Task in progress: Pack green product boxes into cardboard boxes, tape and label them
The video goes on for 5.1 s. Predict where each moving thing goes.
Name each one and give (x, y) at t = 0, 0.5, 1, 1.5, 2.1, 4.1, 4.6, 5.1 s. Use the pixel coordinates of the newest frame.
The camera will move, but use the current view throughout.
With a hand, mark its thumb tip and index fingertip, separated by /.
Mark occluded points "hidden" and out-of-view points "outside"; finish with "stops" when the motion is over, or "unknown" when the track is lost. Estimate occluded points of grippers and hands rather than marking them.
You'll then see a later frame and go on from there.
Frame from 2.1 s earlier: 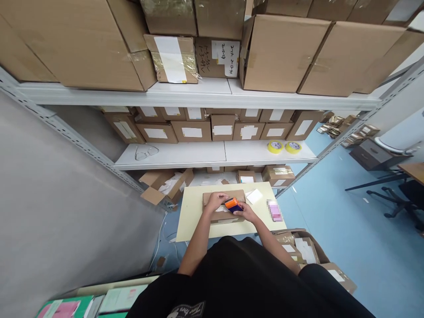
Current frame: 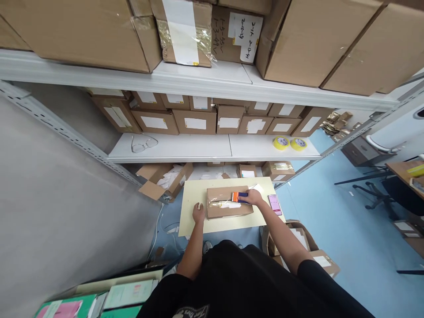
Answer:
cardboard box with white labels: (229, 202) (232, 201) (238, 205) (234, 204) (217, 203) (218, 204) (219, 206) (240, 206)
orange and blue tape dispenser: (238, 196) (241, 198) (256, 203) (273, 204) (232, 198) (224, 198) (214, 199) (257, 203)
left hand: (203, 202)/(201, 201) (213, 198)/(211, 198) (219, 200)/(216, 200) (214, 200)/(212, 200) (199, 198)/(197, 196) (194, 197)/(192, 199) (206, 197)/(205, 198) (224, 199)/(220, 200)
right hand: (238, 197)/(246, 198) (240, 199)/(247, 197) (255, 203)/(262, 202) (271, 204)/(278, 205) (233, 197)/(241, 196) (223, 197)/(231, 197) (213, 200)/(221, 197) (257, 204)/(264, 202)

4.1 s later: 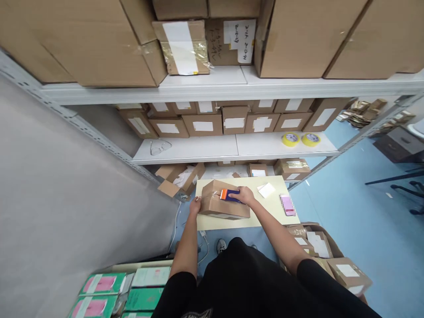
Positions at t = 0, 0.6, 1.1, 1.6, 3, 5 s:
cardboard box with white labels: (224, 201) (227, 203) (246, 204) (237, 201) (229, 197) (235, 190)
orange and blue tape dispenser: (229, 195) (222, 197) (263, 202) (270, 205) (278, 190) (265, 207)
left hand: (203, 194)/(202, 196) (214, 194)/(213, 196) (231, 197)/(228, 198) (221, 195)/(220, 197) (219, 190)/(217, 193) (222, 198)/(223, 197)
right hand: (229, 194)/(237, 195) (220, 197)/(228, 194) (264, 202)/(272, 200) (269, 203)/(277, 206) (275, 189)/(283, 188) unknown

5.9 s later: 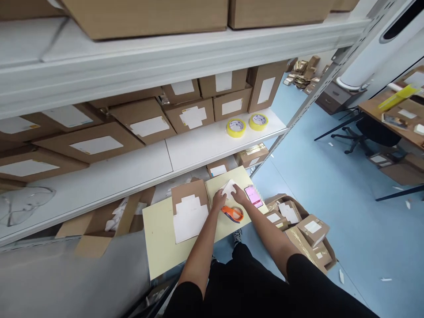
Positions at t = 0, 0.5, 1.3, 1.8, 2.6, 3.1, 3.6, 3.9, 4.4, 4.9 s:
single white label: hidden hidden hidden hidden hidden hidden hidden (250, 183) (222, 186) (225, 193)
left hand: (225, 194)/(223, 189) (223, 192)/(223, 192) (227, 185)/(226, 187) (237, 182)/(233, 176) (237, 180)/(234, 182) (237, 184)/(235, 181) (232, 182)/(231, 182) (235, 182)/(234, 179) (228, 201)/(224, 197) (230, 208)/(225, 205)
right hand: (232, 192)/(233, 184) (231, 198)/(228, 189) (239, 189)/(239, 178) (248, 180)/(243, 181) (258, 176)/(257, 179) (260, 178)/(259, 180) (265, 178)/(263, 179) (258, 185)/(258, 181) (244, 198)/(241, 193) (243, 208)/(241, 208)

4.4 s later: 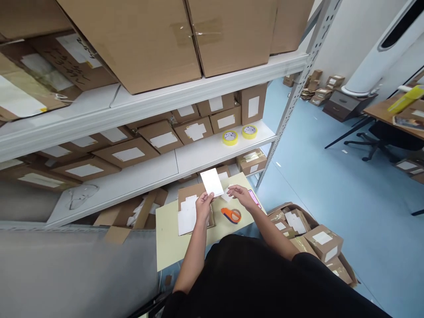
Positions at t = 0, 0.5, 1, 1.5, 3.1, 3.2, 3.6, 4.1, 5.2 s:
single white label: (211, 182) (213, 187) (223, 202) (226, 197) (78, 276) (76, 274) (133, 234) (175, 208) (201, 197)
left hand: (215, 193)/(214, 192) (216, 198)/(214, 197) (226, 203)/(225, 200) (222, 204)/(224, 204) (71, 284)/(83, 278) (73, 283)/(85, 277) (137, 243)/(137, 243) (173, 216)/(173, 217) (197, 205)/(195, 205)
right hand: (229, 191)/(228, 189) (227, 199)/(226, 200) (227, 202)/(227, 203) (225, 205)/(227, 206) (106, 231)/(113, 227) (103, 233)/(111, 230) (135, 235)/(142, 240) (175, 214)/(180, 217) (206, 204)/(209, 200)

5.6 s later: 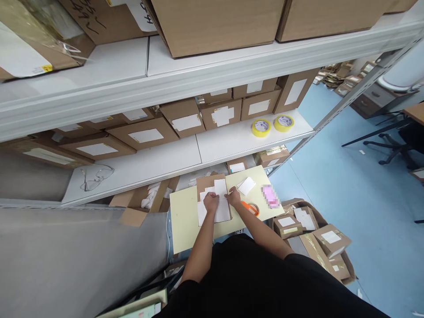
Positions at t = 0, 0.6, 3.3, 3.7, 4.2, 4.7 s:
cardboard box with white labels: (213, 199) (213, 199) (221, 191) (278, 212) (313, 221) (303, 206)
left hand: (217, 196)/(216, 196) (217, 196)/(216, 196) (211, 213)/(206, 194) (290, 246)/(286, 217) (359, 261)/(358, 236) (351, 242)/(347, 227)
right hand: (227, 196)/(230, 192) (227, 195)/(229, 191) (228, 221)/(234, 207) (310, 272)/(314, 253) (366, 285)/(359, 270) (368, 282)/(368, 271)

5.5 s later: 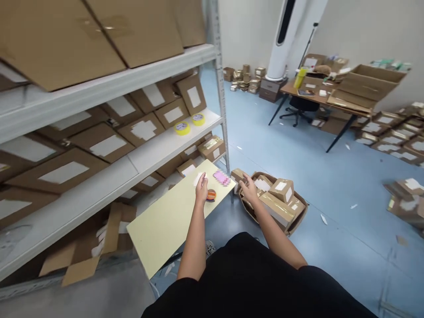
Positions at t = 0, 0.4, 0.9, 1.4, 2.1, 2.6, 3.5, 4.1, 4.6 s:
orange and blue tape dispenser: (210, 195) (210, 195) (204, 195) (205, 198) (178, 182) (145, 184) (133, 200) (155, 189) (159, 177)
left hand: (206, 177)/(205, 172) (165, 195)/(166, 189) (174, 197)/(177, 194) (176, 209)/(179, 208) (145, 184)/(151, 180) (126, 200)/(132, 195) (91, 213)/(110, 206) (117, 193)/(125, 192) (123, 176)/(131, 174)
right hand: (240, 181)/(242, 173) (197, 184)/(199, 175) (205, 193)/(204, 189) (204, 200)/(205, 198) (177, 193)/(179, 184) (151, 192)/(154, 189) (139, 205)/(138, 199) (148, 195)/(153, 188) (157, 180)/(158, 174)

